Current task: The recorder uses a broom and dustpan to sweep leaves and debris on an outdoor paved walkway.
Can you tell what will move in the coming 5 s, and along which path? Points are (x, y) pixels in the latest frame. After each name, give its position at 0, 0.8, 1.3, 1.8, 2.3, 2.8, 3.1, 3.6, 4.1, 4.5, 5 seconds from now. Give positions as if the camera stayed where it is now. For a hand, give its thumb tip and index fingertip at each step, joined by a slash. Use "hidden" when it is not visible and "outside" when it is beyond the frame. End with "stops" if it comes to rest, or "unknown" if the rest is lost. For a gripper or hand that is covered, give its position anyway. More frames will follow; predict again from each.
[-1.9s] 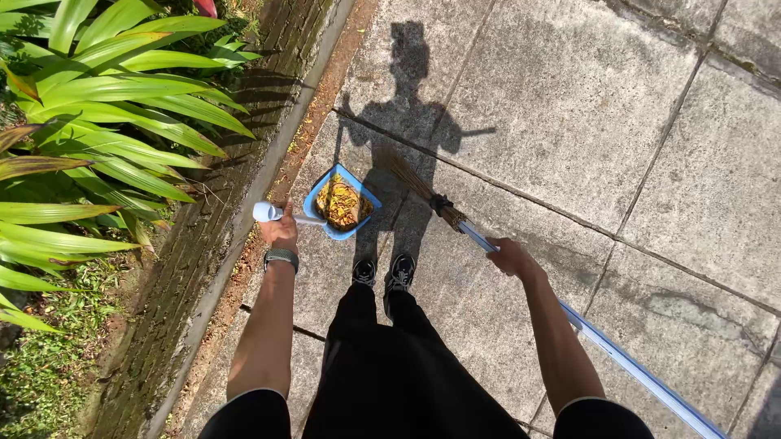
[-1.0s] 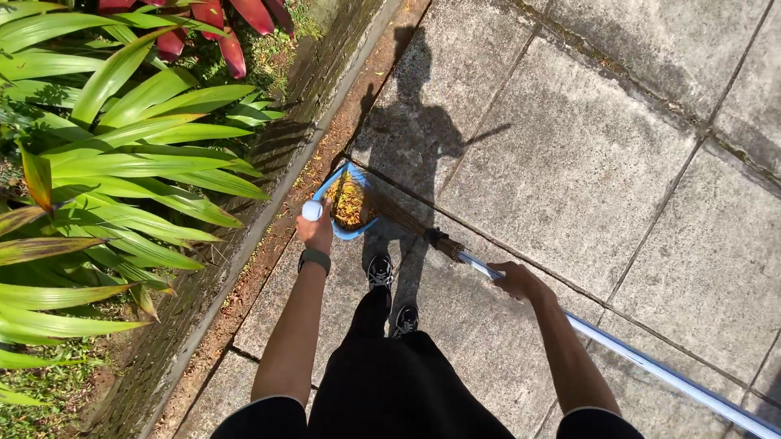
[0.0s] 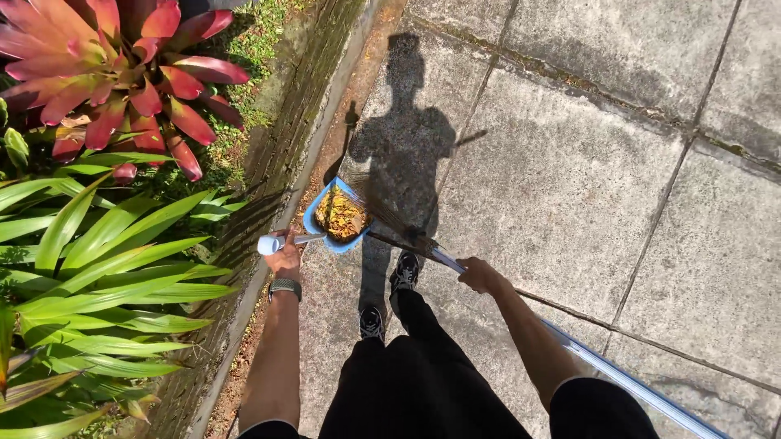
blue long-handled dustpan: (336, 217) (418, 95) (415, 68) (453, 2) outside outside outside outside outside outside outside
stick broom with blue handle: (459, 267) (495, 163) (539, 172) (571, 98) (586, 20) outside outside outside outside outside outside
left hand: (276, 231)/(276, 230) (385, 98)/(379, 105) (396, 53)/(383, 68) outside outside outside outside outside outside outside outside
right hand: (460, 280)/(453, 268) (502, 180)/(500, 173) (542, 183)/(537, 172) (573, 111)/(576, 104) (588, 36)/(585, 32) outside outside outside outside outside outside

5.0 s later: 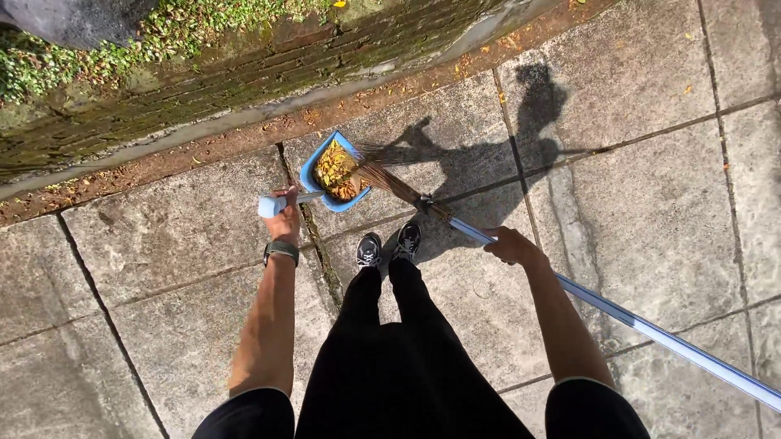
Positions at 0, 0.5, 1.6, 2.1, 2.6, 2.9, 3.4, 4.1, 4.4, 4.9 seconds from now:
blue long-handled dustpan: (334, 174) (293, 204) (370, 157) (485, 100) (522, 75) (514, 79) (518, 83) (511, 135) (507, 153) (514, 142)
stick broom with blue handle: (486, 240) (436, 198) (536, 244) (591, 198) (616, 203) (613, 183) (597, 224) (506, 295) (472, 310) (501, 272)
left hand: (291, 187)/(286, 190) (242, 233)/(240, 239) (322, 162)/(318, 162) (423, 110)/(422, 99) (502, 73)/(492, 74) (495, 75)/(486, 72) (490, 82)/(486, 80) (491, 122)/(485, 123) (495, 140)/(487, 139) (503, 122)/(493, 120)
right hand: (484, 247)/(476, 230) (443, 208)/(441, 190) (533, 261)/(540, 244) (587, 210)/(596, 200) (615, 211)/(612, 200) (611, 193)/(617, 179) (594, 230)/(594, 217) (497, 309)/(508, 303) (465, 316)/(472, 308) (495, 280)/(507, 275)

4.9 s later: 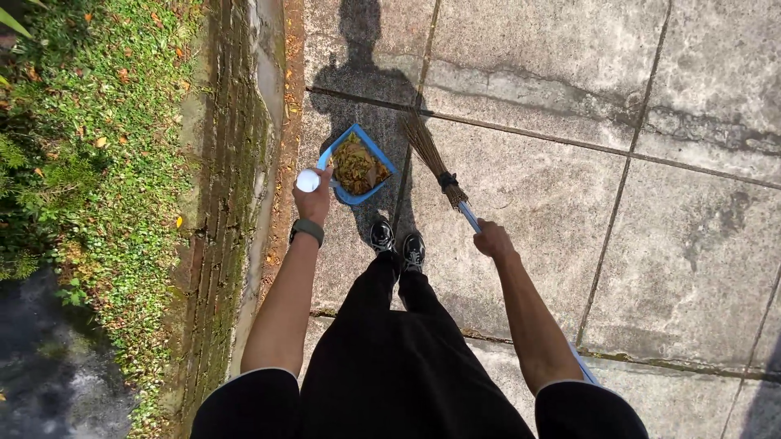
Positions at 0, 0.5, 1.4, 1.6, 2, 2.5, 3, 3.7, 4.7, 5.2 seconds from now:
blue long-handled dustpan: (354, 166) (339, 159) (375, 5) outside outside outside outside outside outside outside
stick broom with blue handle: (472, 221) (505, 227) (498, 82) (499, 88) (552, 28) outside outside outside outside outside
left hand: (329, 169)/(325, 176) (313, 164)/(310, 170) (336, 25)/(333, 30) outside outside outside outside outside outside outside
right hand: (476, 232)/(479, 215) (504, 237)/(500, 221) (499, 100)/(504, 89) (506, 99)/(505, 96) (554, 37)/(547, 31) outside outside outside outside outside

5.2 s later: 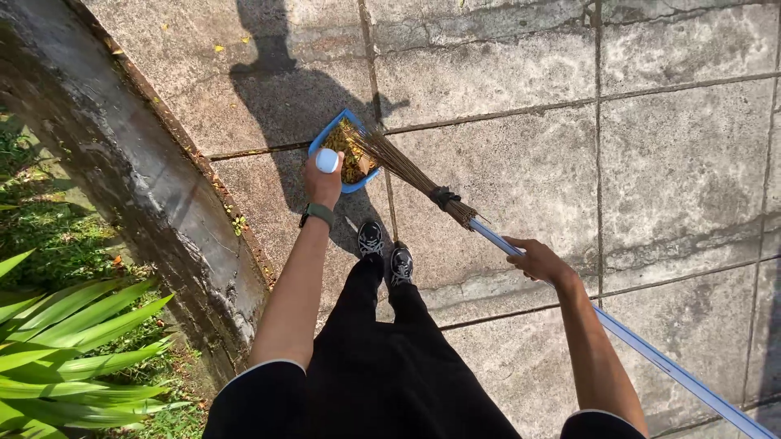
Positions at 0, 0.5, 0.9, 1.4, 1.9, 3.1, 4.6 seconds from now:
blue long-handled dustpan: (345, 151) (322, 185) (273, 255) (272, 279) (244, 268) (210, 267) (208, 248)
stick broom with blue handle: (509, 249) (502, 194) (426, 171) (414, 243) (414, 188) (221, 79) (163, 28)
left hand: (340, 153)/(327, 152) (284, 233)/(286, 235) (265, 308)/(262, 309) (261, 316)/(261, 321) (238, 305)/(235, 308) (230, 288)/(226, 288) (234, 299)/(240, 300)
right hand: (508, 261)/(501, 240) (506, 209)/(505, 189) (433, 184)/(426, 167) (431, 255)/(420, 242) (428, 202)/(425, 192) (248, 122)/(254, 121) (153, 87)/(154, 81)

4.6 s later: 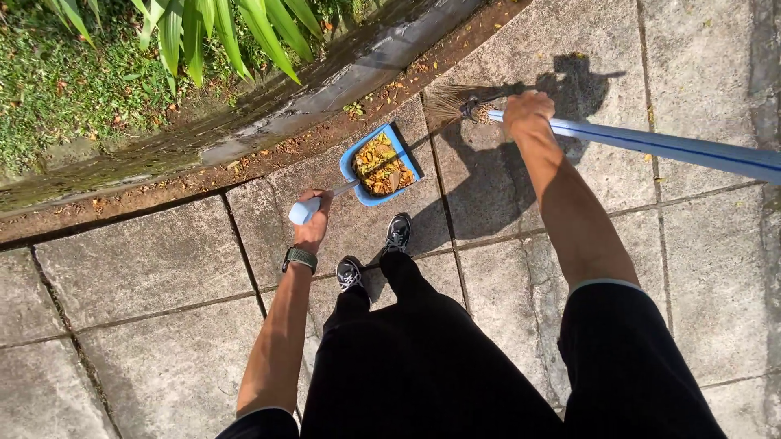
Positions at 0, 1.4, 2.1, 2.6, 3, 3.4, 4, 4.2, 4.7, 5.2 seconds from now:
blue long-handled dustpan: (377, 167) (376, 162) (397, 161) (414, 148) (433, 125) (419, 102) (401, 93) (436, 99) (525, 105) (539, 93)
stick broom with blue handle: (564, 127) (571, 72) (607, 95) (610, 162) (630, 202) (665, 128) (618, 166) (594, 224) (555, 257) (591, 260)
left hand: (330, 195)/(328, 197) (361, 187)/(359, 185) (368, 185)/(369, 180) (386, 170)/(383, 168) (396, 143)/(396, 140) (361, 121)/(363, 116) (354, 111)/(357, 102) (390, 103)/(387, 101) (490, 83)/(481, 82) (529, 58)/(514, 57)
right hand: (514, 111)/(518, 108) (510, 85)/(524, 87) (544, 122)/(554, 121) (557, 138)/(566, 151) (603, 156)/(593, 143) (607, 133)/(615, 130) (593, 115)/(588, 109) (593, 231)/(592, 217) (549, 274)/(547, 267) (584, 265)/(590, 258)

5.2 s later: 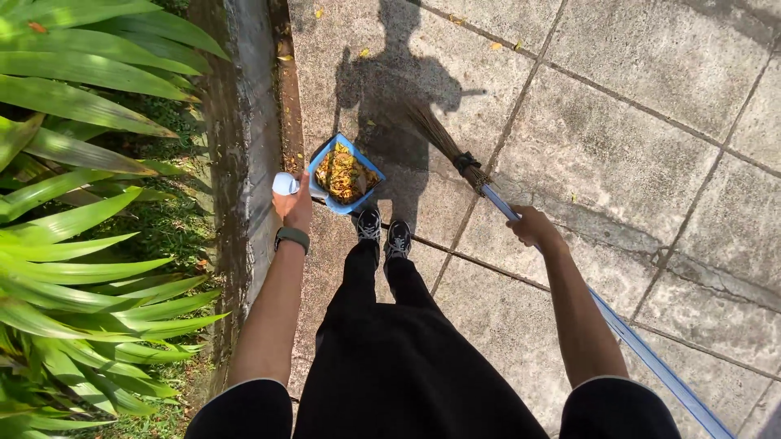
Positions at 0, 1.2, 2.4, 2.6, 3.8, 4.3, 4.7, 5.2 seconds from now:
blue long-handled dustpan: (342, 176) (302, 164) (304, 90) (305, 80) (377, 34) outside outside outside
stick broom with blue handle: (509, 213) (441, 227) (447, 110) (495, 87) (570, 118) (573, 106) (635, 96) (551, 68)
left hand: (307, 173)/(301, 178) (284, 178)/(282, 185) (255, 103)/(254, 103) (261, 87)/(256, 99) (337, 33)/(332, 39) outside/(431, 1) outside outside
right hand: (508, 225)/(508, 209) (446, 240)/(445, 234) (444, 112)/(435, 111) (491, 91)/(482, 85) (564, 126)/(561, 118) (576, 109)/(571, 109) (630, 99)/(622, 91) (554, 71)/(545, 68)

